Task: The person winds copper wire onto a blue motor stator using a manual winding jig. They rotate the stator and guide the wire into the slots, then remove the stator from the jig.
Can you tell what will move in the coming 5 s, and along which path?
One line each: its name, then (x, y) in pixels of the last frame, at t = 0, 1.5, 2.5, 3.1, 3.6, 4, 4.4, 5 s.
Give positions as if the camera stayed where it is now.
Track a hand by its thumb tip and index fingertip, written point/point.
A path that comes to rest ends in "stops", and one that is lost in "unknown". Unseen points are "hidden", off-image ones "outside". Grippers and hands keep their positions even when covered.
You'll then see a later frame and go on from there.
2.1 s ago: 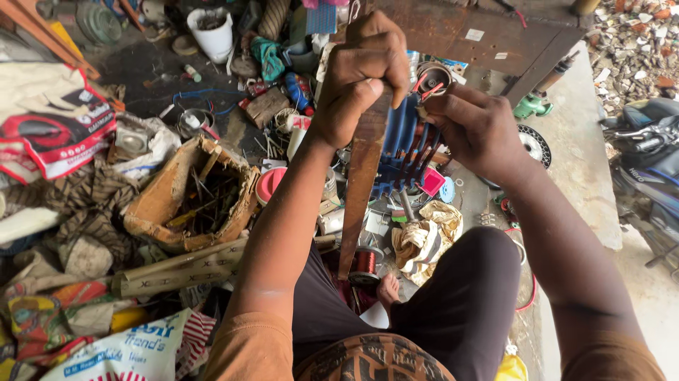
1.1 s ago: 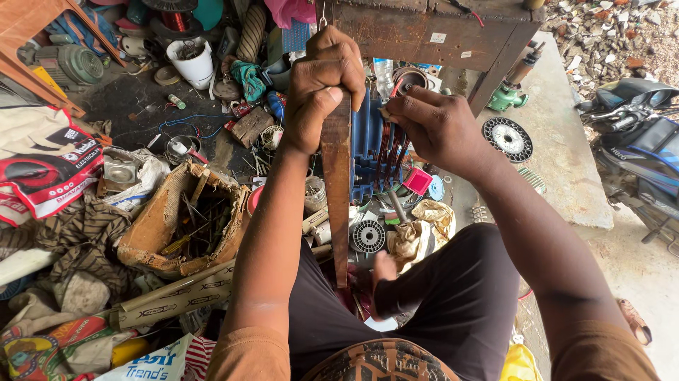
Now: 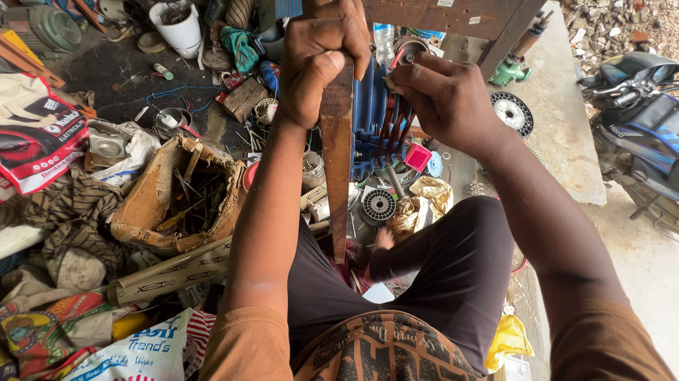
wooden winding jig with blue coil former: (351, 122) (352, 121) (355, 130) (346, 108) (327, 115) (353, 129) (348, 130) (359, 122)
left hand: (342, 67)/(353, 75) (340, 61)/(356, 73) (344, 88)/(356, 101) (326, 42)/(343, 62) (307, 61)/(326, 75) (345, 74)/(357, 90) (339, 79)/(351, 89) (349, 77)/(362, 93)
right hand: (400, 87)/(396, 79) (401, 88)/(399, 81) (389, 167)/(381, 152) (421, 179)/(418, 176) (381, 217)/(379, 214) (438, 82)/(434, 76) (379, 188)/(377, 170) (394, 278)/(395, 276)

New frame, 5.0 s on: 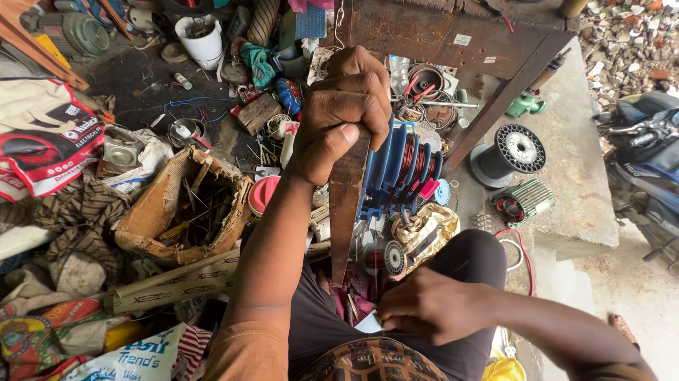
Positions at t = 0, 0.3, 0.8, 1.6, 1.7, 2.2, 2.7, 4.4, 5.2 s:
wooden winding jig with blue coil former: (364, 175) (354, 169) (355, 164) (353, 159) (353, 159) (356, 163) (349, 164) (357, 185) (366, 159)
left hand: (356, 134)/(370, 143) (343, 117)/(358, 126) (337, 107)/(353, 115) (339, 97)/(355, 105) (339, 96)/(355, 104) (344, 101)/(359, 106) (331, 104)/(347, 110) (349, 145)/(360, 148) (359, 105)/(370, 118)
right hand: (391, 322)/(392, 320) (379, 267)/(383, 265) (383, 247)/(379, 246) (399, 279)/(393, 276) (395, 282)/(389, 279) (390, 290)/(387, 286) (387, 284)/(387, 281) (424, 86)/(423, 84) (432, 140)/(450, 135)

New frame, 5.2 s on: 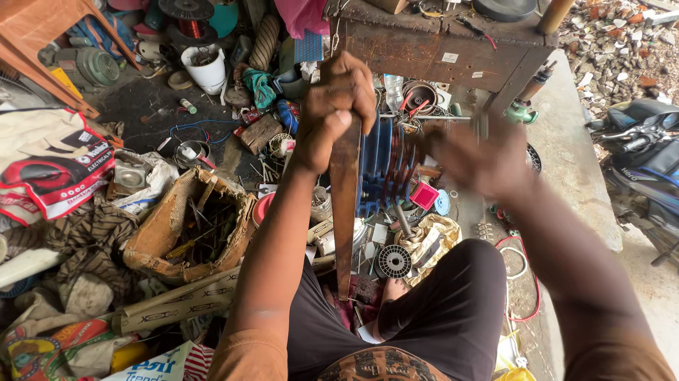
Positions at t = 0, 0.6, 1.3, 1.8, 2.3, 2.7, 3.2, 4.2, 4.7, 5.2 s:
wooden winding jig with blue coil former: (359, 167) (352, 161) (352, 164) (371, 211) (356, 169) (381, 207) (367, 167) (371, 177) (364, 177) (387, 198)
left hand: (349, 118)/(361, 130) (339, 114)/(353, 123) (339, 113)/(355, 125) (368, 180)/(377, 186) (344, 122)/(360, 133) (379, 175)/(386, 185) (357, 114)/(369, 126) (363, 132)/(372, 141) (349, 132)/(363, 143) (381, 161)/(388, 171)
right hand: (422, 149)/(438, 144) (406, 313)/(407, 312) (388, 287)/(378, 278) (438, 117)/(434, 112) (424, 318)/(409, 312) (439, 125)/(437, 118) (412, 301)/(412, 298) (440, 232)/(435, 233) (391, 290)/(380, 277) (441, 116)/(428, 111)

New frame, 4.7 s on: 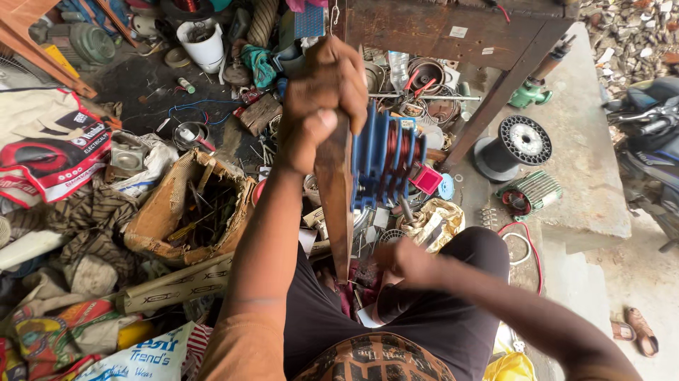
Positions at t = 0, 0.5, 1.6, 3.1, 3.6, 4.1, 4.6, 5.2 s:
wooden winding jig with blue coil former: (352, 164) (375, 187) (350, 172) (360, 200) (347, 154) (340, 175) (362, 186) (350, 180)
left hand: (334, 115)/(353, 126) (368, 147)/(378, 158) (334, 127)/(354, 135) (353, 167)/(368, 173) (331, 99)/(348, 114) (322, 126)/(341, 134) (350, 146)/(366, 156) (341, 124)/(360, 134)
right hand: (387, 277)/(377, 263) (443, 97)/(430, 91) (395, 254)/(380, 245) (424, 128)/(418, 126) (420, 264)/(416, 265) (385, 220)/(376, 214) (454, 156)/(448, 144) (435, 254)/(441, 251)

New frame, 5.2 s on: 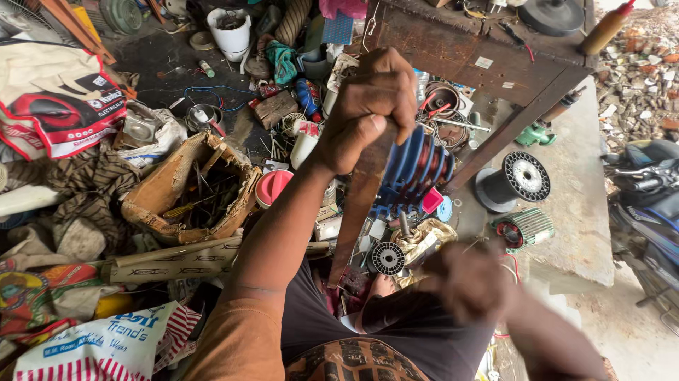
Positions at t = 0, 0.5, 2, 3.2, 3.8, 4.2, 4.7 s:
wooden winding jig with blue coil former: (380, 178) (377, 174) (389, 207) (377, 157) (372, 179) (382, 183) (367, 174)
left hand: (385, 123)/(394, 137) (378, 123)/(387, 134) (391, 165)/(401, 174) (376, 99)/(384, 115) (369, 132)/(380, 145) (391, 133)/(396, 145) (363, 127)/(376, 137)
right hand: (439, 266)/(445, 264) (388, 239)/(392, 235) (430, 181)/(428, 165) (417, 305)/(409, 303) (387, 270)/(375, 258) (461, 158)/(464, 154) (386, 239)/(383, 236)

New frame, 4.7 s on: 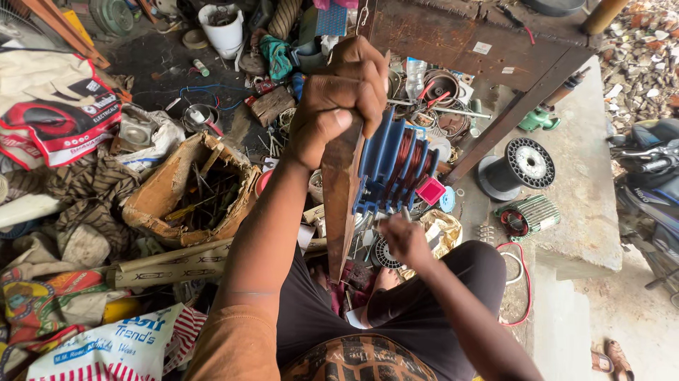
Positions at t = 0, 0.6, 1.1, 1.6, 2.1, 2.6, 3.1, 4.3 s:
wooden winding jig with blue coil former: (358, 169) (364, 156) (380, 166) (379, 181) (351, 158) (332, 154) (315, 148) (202, 157)
left hand: (350, 121)/(365, 130) (354, 103)/(367, 112) (373, 115)/(383, 128) (366, 144)/(371, 151) (318, 68)/(353, 55) (273, 62)/(283, 68) (260, 145)/(272, 130) (205, 194)/(229, 160)
right hand: (386, 230)/(383, 227) (372, 279)/(369, 269) (425, 236)/(419, 217) (412, 160)/(409, 146) (385, 212)/(383, 203) (355, 219)/(356, 214) (351, 229)/(352, 227) (394, 185)/(385, 177)

